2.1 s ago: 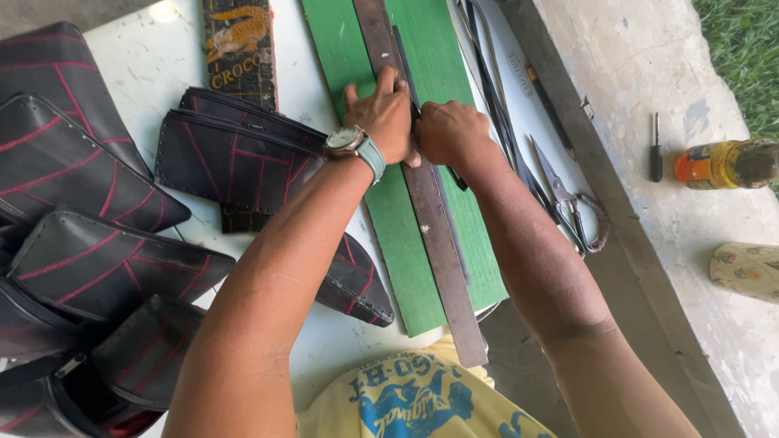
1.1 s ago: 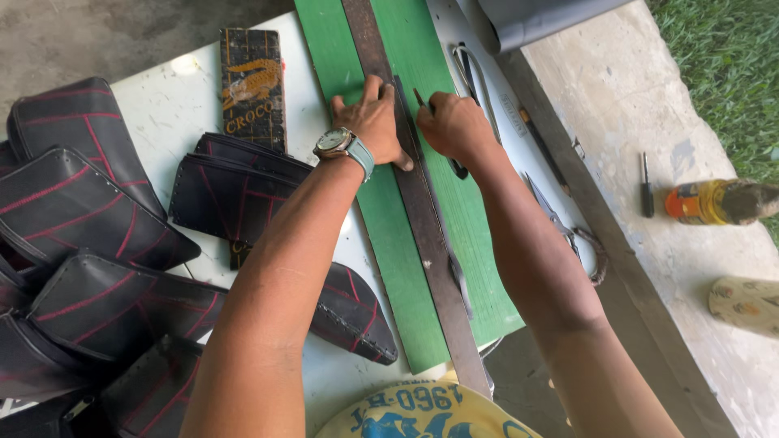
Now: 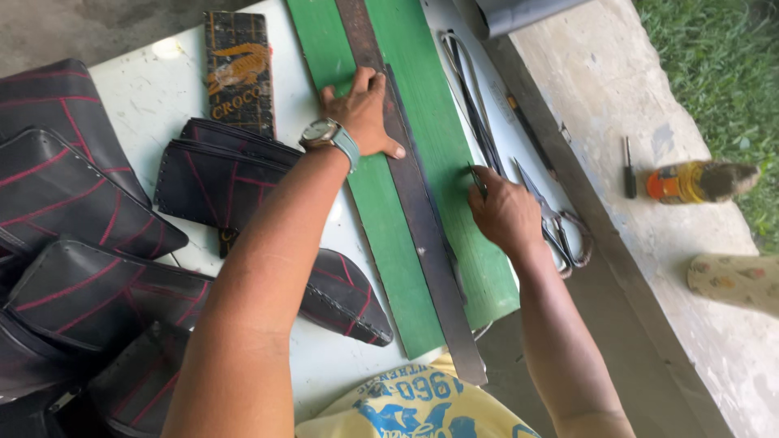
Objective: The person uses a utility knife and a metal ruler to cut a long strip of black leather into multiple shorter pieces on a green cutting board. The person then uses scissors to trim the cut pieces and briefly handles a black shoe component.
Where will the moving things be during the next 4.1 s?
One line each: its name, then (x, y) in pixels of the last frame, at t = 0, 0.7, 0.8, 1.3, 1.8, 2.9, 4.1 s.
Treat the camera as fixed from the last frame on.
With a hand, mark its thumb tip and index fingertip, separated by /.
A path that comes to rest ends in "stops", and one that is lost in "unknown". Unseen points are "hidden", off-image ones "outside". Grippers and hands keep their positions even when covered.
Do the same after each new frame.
thin black leather strip: (424, 183) (424, 183) (424, 183) (428, 178) (450, 181) (479, 191) (566, 205)
left hand: (399, 158)/(377, 73) (396, 155)/(371, 68) (397, 154)/(370, 68) (402, 153)/(378, 67) (381, 108)/(373, 66) (391, 107)/(373, 56) (440, 71)/(415, 77)
right hand: (470, 186)/(474, 172) (460, 288)/(472, 262) (457, 293)/(468, 261) (461, 293)/(471, 278) (479, 297)/(487, 275) (534, 288)/(536, 259) (659, 246)/(678, 203)

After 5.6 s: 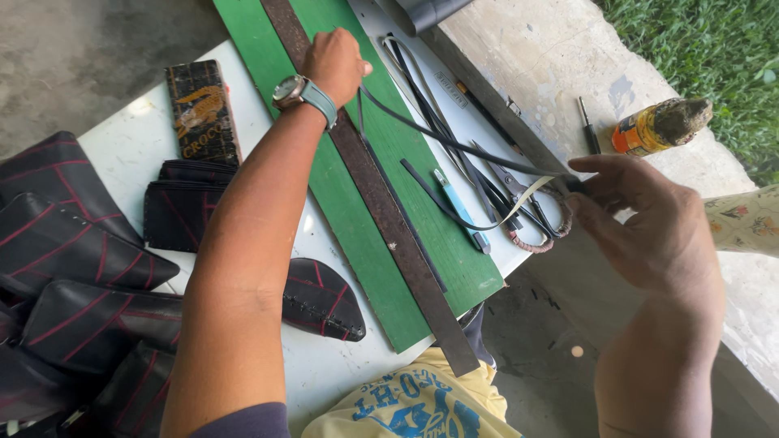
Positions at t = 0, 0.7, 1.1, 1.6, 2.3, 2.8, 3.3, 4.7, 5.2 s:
blue utility knife: (460, 209) (460, 209) (460, 209) (472, 204) (389, 142) (361, 126) (359, 129) (384, 189) (402, 223)
thin black leather strip: (499, 163) (473, 136) (492, 147) (484, 134) (446, 121) stops
left hand: (368, 65)/(355, 66) (356, 67)/(345, 45) (399, 155)/(402, 157) (405, 1)/(399, 1) (360, 171)/(328, 99) (356, 178)/(323, 101) (356, 178)/(322, 102) (361, 199)/(322, 116) (360, 199)/(322, 115)
right hand: (576, 202)/(580, 165) (437, 198)/(451, 189) (512, 225)/(519, 212) (483, 231)/(493, 219) (396, 154)/(388, 126) (364, 131)/(359, 108) (363, 133)/(359, 112) (389, 189)/(382, 169) (407, 228)/(400, 205)

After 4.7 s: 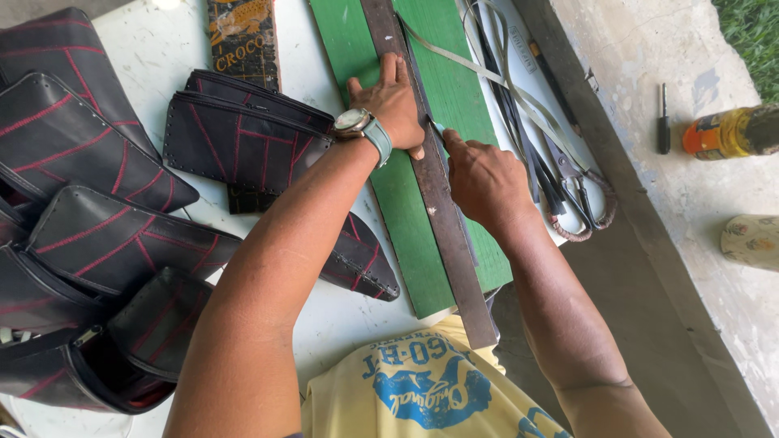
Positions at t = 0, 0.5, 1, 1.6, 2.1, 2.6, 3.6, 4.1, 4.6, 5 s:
blue utility knife: (455, 153) (469, 195) (481, 242) (500, 313) (529, 235) (513, 216) stops
long rusty metal ruler: (424, 158) (424, 157) (426, 159) (421, 159) (412, 128) stops
thin black leather strip: (509, 88) (509, 88) (509, 88) (509, 88) (515, 83) (489, 77) (515, 77) (568, 80) (611, 63) (643, 53)
left hand: (415, 158)/(390, 55) (413, 159)/(389, 54) (414, 156)/(391, 53) (410, 156)/(392, 51) (394, 3)/outside outside outside outside outside (653, 145)/(661, 74)
right hand: (458, 155)/(450, 130) (469, 200)/(463, 174) (483, 253)/(479, 222) (499, 338)/(497, 299) (528, 270)/(528, 236) (516, 248)/(523, 210) (513, 175)/(576, 112) (523, 130)/(512, 120) (687, 152)/(667, 148) (682, 102)/(674, 84)

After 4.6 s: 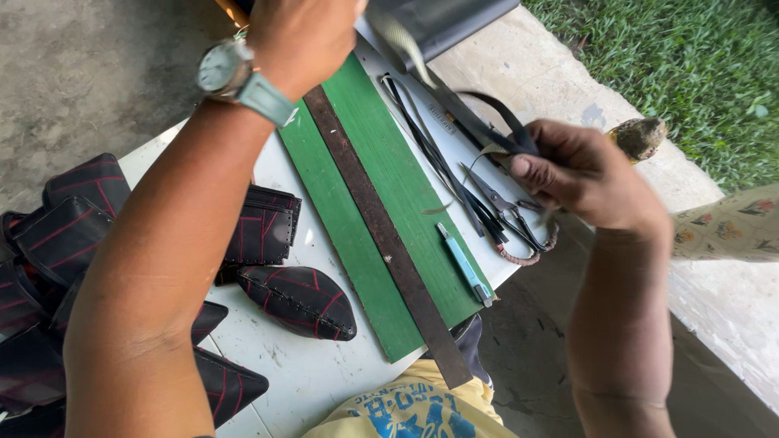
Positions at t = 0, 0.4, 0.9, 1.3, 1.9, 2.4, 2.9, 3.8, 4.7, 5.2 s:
long rusty metal ruler: (365, 198) (365, 198) (365, 198) (365, 198) (365, 198) (373, 188) (394, 182) (375, 192) stops
thin black leather strip: (469, 119) (477, 108) (450, 149) (477, 160) stops
long black leather piece: hidden hidden hidden hidden hidden hidden (382, 215) (385, 195) stops
left hand: (341, 29)/(333, 36) (476, 169)/(489, 119) (399, 117)/(400, 119) (420, 102)/(428, 97) (348, 178)/(340, 162) (351, 263)/(333, 237) (344, 145)/(330, 145) (361, 172)/(329, 127) stops
right hand: (512, 169)/(508, 170) (480, 135)/(480, 124) (477, 175)/(482, 166) (492, 186)/(513, 148) (525, 377)/(575, 326) (438, 375)/(450, 306) (485, 358)/(471, 302) (431, 373)/(435, 313) (430, 365)/(448, 303) (430, 363)/(449, 303)

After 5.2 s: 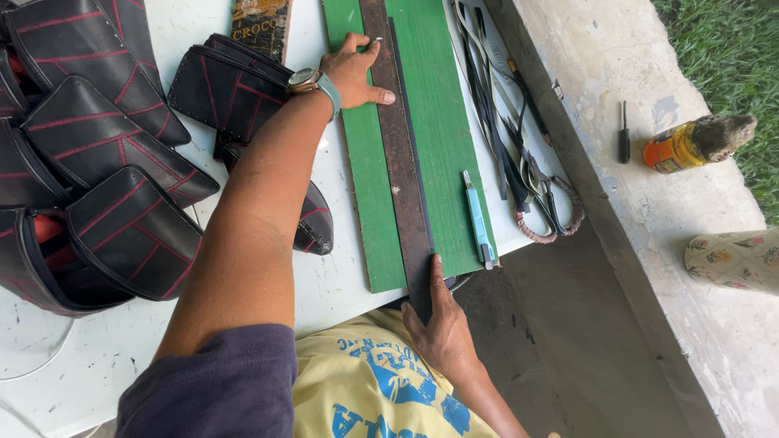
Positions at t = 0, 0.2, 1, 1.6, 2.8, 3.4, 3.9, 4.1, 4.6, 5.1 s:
blue utility knife: (478, 219) (478, 219) (478, 219) (478, 219) (450, 98) (419, 61) (417, 81) (416, 84) (435, 161) (423, 62)
long rusty metal ruler: (396, 135) (395, 135) (395, 134) (393, 133) (406, 157) (417, 169) stops
right hand: (406, 307)/(444, 252) (406, 307)/(445, 252) (406, 307)/(444, 251) (405, 310)/(434, 249) (440, 82)/(450, 89) (400, 38)/(417, 47) (396, 53)/(411, 58) (395, 58)/(408, 64) (414, 126)/(430, 135) (402, 33)/(419, 43)

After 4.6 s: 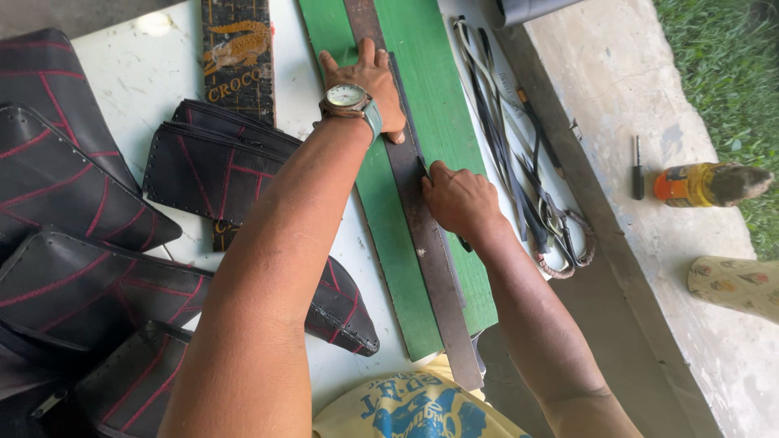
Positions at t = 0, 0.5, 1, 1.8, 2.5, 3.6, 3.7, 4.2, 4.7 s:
blue utility knife: (444, 204) (423, 83) (417, 98) (447, 199) (437, 197) (481, 330) (486, 344) (480, 236) (437, 165)
long rusty metal ruler: (411, 186) (411, 181) (411, 176) (412, 194) (405, 194) (417, 216) (420, 215) (419, 203) (415, 192)
left hand: (395, 142)/(377, 51) (395, 145)/(375, 69) (394, 147)/(385, 89) (401, 160)/(398, 137) (428, 269)/(413, 171) (429, 263)/(399, 158) (429, 263)/(400, 158) (436, 266)/(403, 156) (435, 266)/(402, 167)
right hand: (425, 176)/(441, 180) (403, 56)/(420, 63) (395, 78)/(411, 81) (424, 175)/(437, 177) (418, 175)/(430, 178) (462, 311)/(478, 316) (469, 328)/(485, 333) (468, 214)/(480, 219) (417, 138)/(432, 143)

